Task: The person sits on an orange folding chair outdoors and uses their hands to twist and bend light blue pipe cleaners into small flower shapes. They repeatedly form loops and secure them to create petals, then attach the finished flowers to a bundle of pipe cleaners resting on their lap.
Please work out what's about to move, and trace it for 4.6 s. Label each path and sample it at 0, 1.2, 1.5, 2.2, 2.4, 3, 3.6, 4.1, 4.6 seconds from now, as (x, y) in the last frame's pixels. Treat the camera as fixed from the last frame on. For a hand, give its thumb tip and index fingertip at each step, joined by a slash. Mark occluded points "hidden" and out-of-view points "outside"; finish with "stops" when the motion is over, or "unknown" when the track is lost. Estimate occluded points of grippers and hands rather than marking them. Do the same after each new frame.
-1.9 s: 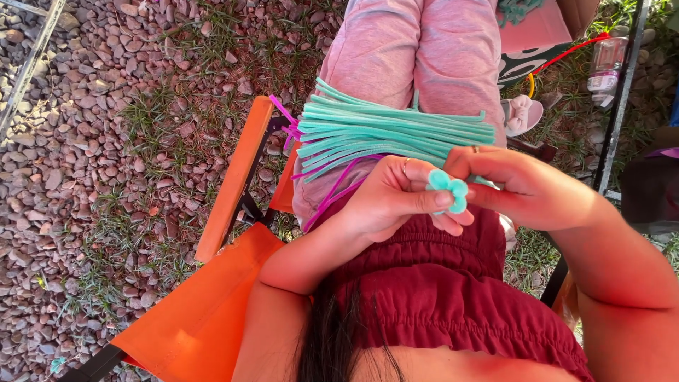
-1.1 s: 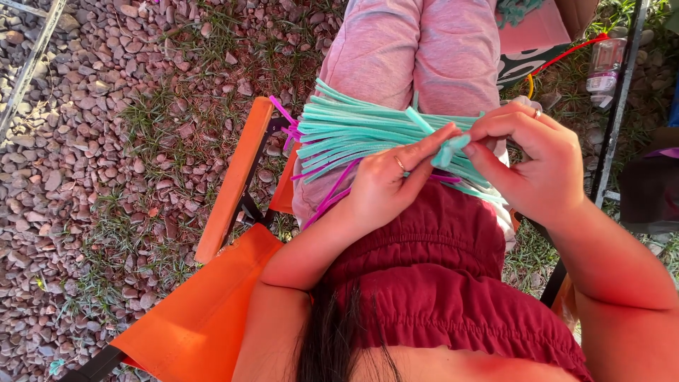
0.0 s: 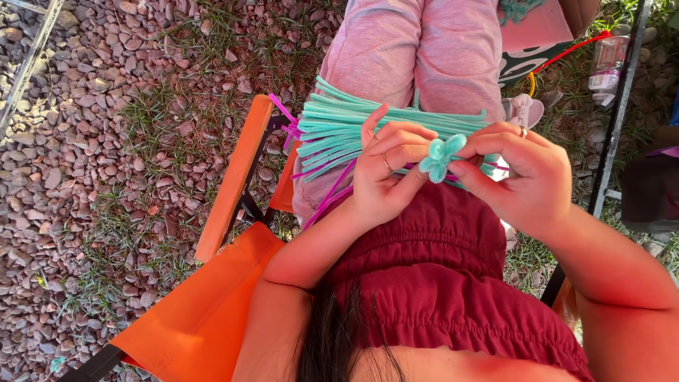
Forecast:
light blue pipe cleaner flower: (441, 157) (437, 170) (447, 174) (446, 161) (422, 123) (416, 81) (426, 79) (421, 80) (409, 96)
left hand: (435, 163)/(441, 161) (425, 164)/(440, 161) (433, 172)/(446, 168) (428, 154)/(438, 156) (411, 120)/(424, 113) (403, 76)/(421, 77) (413, 81)/(428, 78) (410, 81)/(420, 79) (402, 100)/(407, 91)
right hand: (450, 163)/(463, 157) (452, 176)/(463, 176) (472, 168)/(463, 153) (487, 137)/(465, 117) (493, 77)/(478, 67) (451, 117)/(455, 107) (454, 113)/(465, 113) (458, 108)/(459, 106) (464, 118)/(456, 121)

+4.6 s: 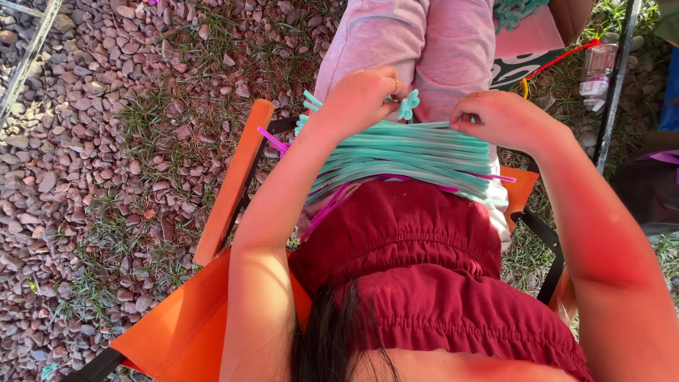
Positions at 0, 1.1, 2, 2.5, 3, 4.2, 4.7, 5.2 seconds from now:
light blue pipe cleaner: (426, 125) (429, 130) (436, 127) (432, 132) (446, 101) (438, 136) (447, 144) (455, 140)
left hand: (401, 108)/(405, 99) (407, 148)/(414, 128) (427, 141)/(430, 125) (424, 144)/(424, 143) (412, 133)/(408, 113) (425, 138)/(431, 125) (433, 153)/(429, 136) (451, 164)/(445, 142)
right hand: (461, 126)/(453, 128) (457, 147)/(469, 138) (452, 131)/(453, 128) (453, 153)/(460, 147) (498, 94)/(494, 96) (448, 148)/(443, 145) (456, 152)/(456, 146) (456, 145)/(457, 140)

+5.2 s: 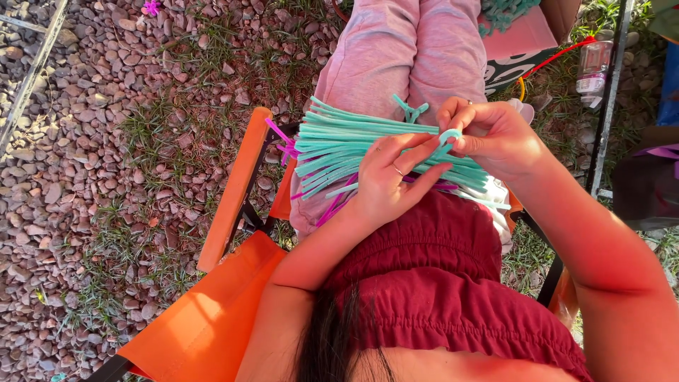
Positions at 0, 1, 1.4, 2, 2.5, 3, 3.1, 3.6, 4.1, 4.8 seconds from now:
light blue pipe cleaner: (449, 139) (445, 147) (451, 166) (430, 141) (446, 126) (464, 172) (470, 154) (455, 56) (428, 60) (431, 64)
left hand: (446, 162)/(438, 141) (443, 161)/(437, 160) (445, 180)/(442, 175) (423, 151)/(420, 160) (432, 133)/(434, 134) (456, 178)/(458, 175) (462, 165)/(463, 165) (445, 80)/(443, 75) (435, 79)/(429, 60) (425, 76)/(432, 58)
right hand: (451, 144)/(452, 139) (452, 150)/(448, 149) (461, 169)/(453, 169) (440, 143)/(439, 149) (444, 131)/(451, 135) (480, 174)/(468, 167) (479, 154)/(480, 151) (480, 82)/(458, 32) (452, 80)/(461, 77) (469, 51)/(493, 56)

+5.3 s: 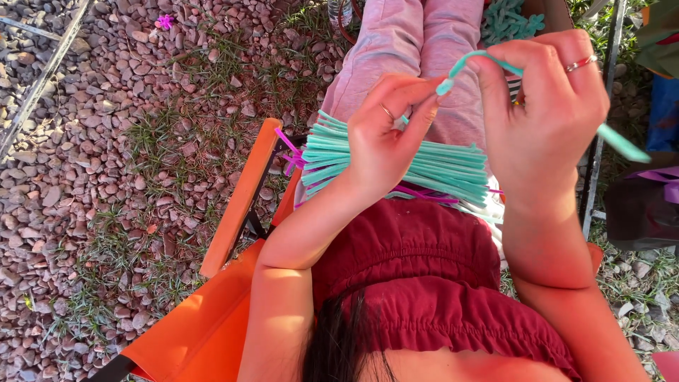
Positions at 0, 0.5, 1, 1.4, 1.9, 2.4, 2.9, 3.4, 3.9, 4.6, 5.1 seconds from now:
light blue pipe cleaner: (446, 85) (429, 76) (432, 90) (444, 99) (454, 115) (466, 125) (477, 148) (463, 164) (474, 172) (463, 131) (468, 116)
left hand: (434, 99)/(440, 82) (428, 95)/(423, 89) (428, 104)/(425, 90) (439, 109)/(438, 117) (460, 134)/(450, 126) (461, 132)/(455, 144) (465, 155)/(462, 153) (455, 173)/(440, 174) (466, 182)/(460, 183) (456, 141)/(449, 146) (415, 123)/(437, 99)
right hand: (477, 43)/(495, 53) (452, 84)/(443, 67) (438, 101)/(444, 100) (491, 115)/(478, 109) (474, 100)/(484, 116) (495, 113)/(500, 114) (484, 135)/(489, 142) (497, 160)/(482, 134) (486, 164)/(483, 170) (488, 150)/(478, 119) (488, 123)/(488, 117)

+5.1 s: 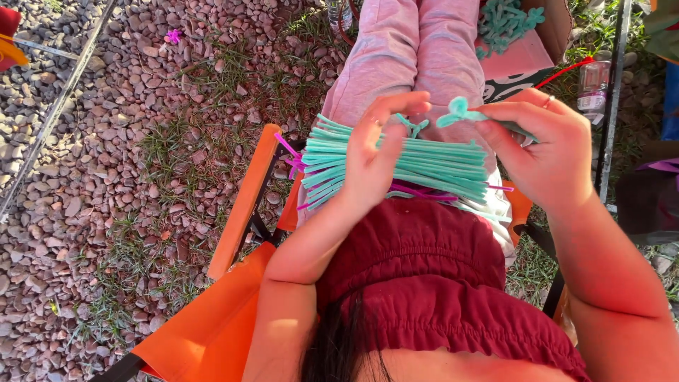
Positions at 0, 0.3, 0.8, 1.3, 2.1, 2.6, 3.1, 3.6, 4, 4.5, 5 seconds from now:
light blue pipe cleaner: (458, 114) (447, 117) (455, 127) (463, 118) (458, 108) (462, 139) (464, 145) (466, 137) (468, 138) (463, 144) (469, 160)
left hand: (401, 123)/(424, 98) (444, 128)/(443, 117) (447, 137)/(438, 141) (460, 130)/(454, 134) (453, 127)/(456, 113) (466, 148)/(459, 147) (468, 154)/(457, 155) (472, 152)/(467, 145) (467, 152)/(465, 139) (463, 153)/(464, 144) (464, 165)/(469, 164)
right hand: (478, 120)/(477, 113) (471, 128)/(465, 117) (485, 110)/(488, 114) (488, 109)/(478, 102) (472, 127)/(468, 107) (472, 134)/(480, 139) (475, 135)/(487, 149) (481, 131)/(489, 141) (480, 134)/(489, 141) (476, 143)/(485, 145) (479, 152)/(473, 160)

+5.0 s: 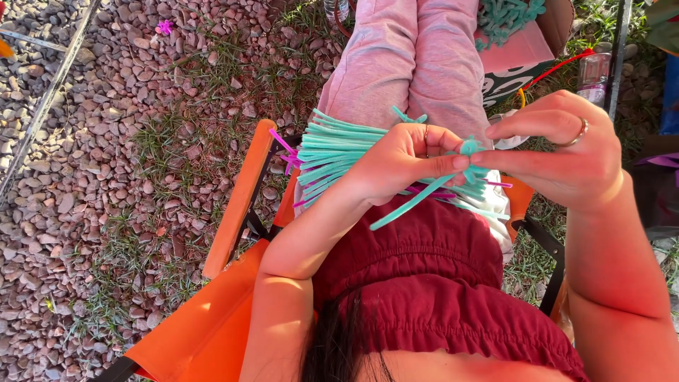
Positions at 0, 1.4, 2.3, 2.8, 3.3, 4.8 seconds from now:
light blue pipe cleaner: (471, 159) (481, 158) (480, 170) (453, 92) (466, 108) (464, 114)
left hand: (466, 164)/(470, 163) (457, 171)/(471, 159) (476, 179)/(471, 175) (442, 102)/(439, 99) (457, 114)/(460, 107) (463, 127)/(457, 114)
right hand: (481, 151)/(475, 159) (485, 156)/(488, 153) (496, 147)/(485, 150) (469, 119)/(458, 130) (495, 125)/(488, 112) (480, 115)/(482, 121)

